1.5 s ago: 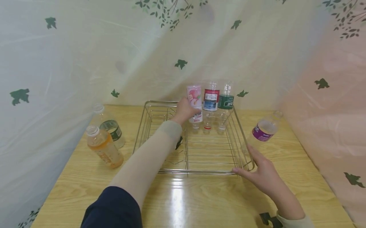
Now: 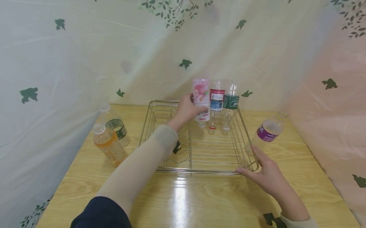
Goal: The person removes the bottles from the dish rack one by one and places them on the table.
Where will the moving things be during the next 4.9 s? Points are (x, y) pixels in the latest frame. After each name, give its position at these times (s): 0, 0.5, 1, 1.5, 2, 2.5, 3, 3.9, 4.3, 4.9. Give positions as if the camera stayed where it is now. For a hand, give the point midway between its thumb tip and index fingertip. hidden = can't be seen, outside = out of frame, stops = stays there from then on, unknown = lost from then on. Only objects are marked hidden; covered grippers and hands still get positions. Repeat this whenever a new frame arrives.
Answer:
pink peach tea bottle: (201, 103) (203, 103) (207, 106) (207, 110) (206, 114) (205, 120) (203, 129) (202, 140) (201, 143) (201, 147)
left hand: (204, 103) (204, 102) (207, 107) (206, 111) (205, 118) (203, 126) (199, 135) (196, 144) (195, 145) (195, 147)

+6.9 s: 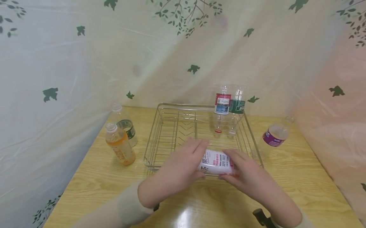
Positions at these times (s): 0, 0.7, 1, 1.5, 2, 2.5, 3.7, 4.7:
pink peach tea bottle: (212, 161) (227, 157) (235, 156) (247, 155) (258, 153) (272, 153) (286, 157) (281, 162)
left hand: (207, 158) (184, 150) (176, 151) (162, 148) (160, 151) (161, 152) (157, 153) (157, 152)
right hand: (220, 164) (236, 163) (242, 162) (251, 162) (261, 159) (273, 159) (279, 162) (273, 166)

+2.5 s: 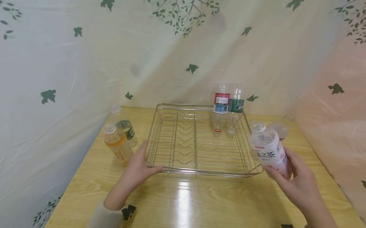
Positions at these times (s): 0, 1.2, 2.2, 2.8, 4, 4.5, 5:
pink peach tea bottle: (270, 152) (285, 156) (280, 161) (280, 162) (275, 163) stops
right hand: (272, 158) (279, 161) (272, 165) (279, 161) (296, 149) (299, 142) (297, 134)

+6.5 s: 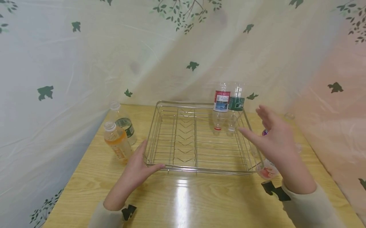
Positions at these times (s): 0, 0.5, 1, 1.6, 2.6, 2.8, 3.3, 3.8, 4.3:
clear bottle with red and blue label: (221, 106) (221, 106) (221, 106) (221, 106) (216, 106) (215, 106) (214, 104) (213, 103) (210, 105)
right hand: (250, 117) (235, 110) (226, 112) (221, 115) (212, 113) (211, 113) (209, 113) (211, 113) (208, 116)

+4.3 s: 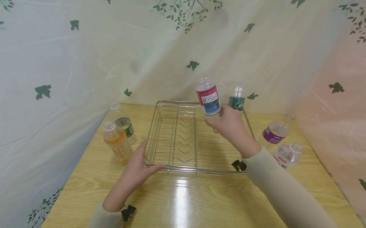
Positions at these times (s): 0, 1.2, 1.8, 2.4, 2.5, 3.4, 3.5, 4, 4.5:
clear bottle with red and blue label: (210, 105) (208, 127) (206, 142) (200, 156) (199, 158) (197, 166) (197, 166) (195, 166) (184, 159)
right hand: (208, 116) (213, 138) (215, 149) (212, 158) (211, 160) (206, 170) (206, 171) (205, 168) (224, 149)

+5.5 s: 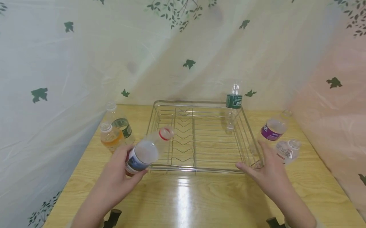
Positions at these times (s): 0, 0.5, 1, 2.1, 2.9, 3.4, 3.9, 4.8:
clear bottle with red and blue label: (146, 153) (133, 159) (129, 165) (128, 168) stops
left hand: (142, 160) (137, 164) (136, 166) (135, 171) (122, 157) (177, 137) (199, 120) (211, 111)

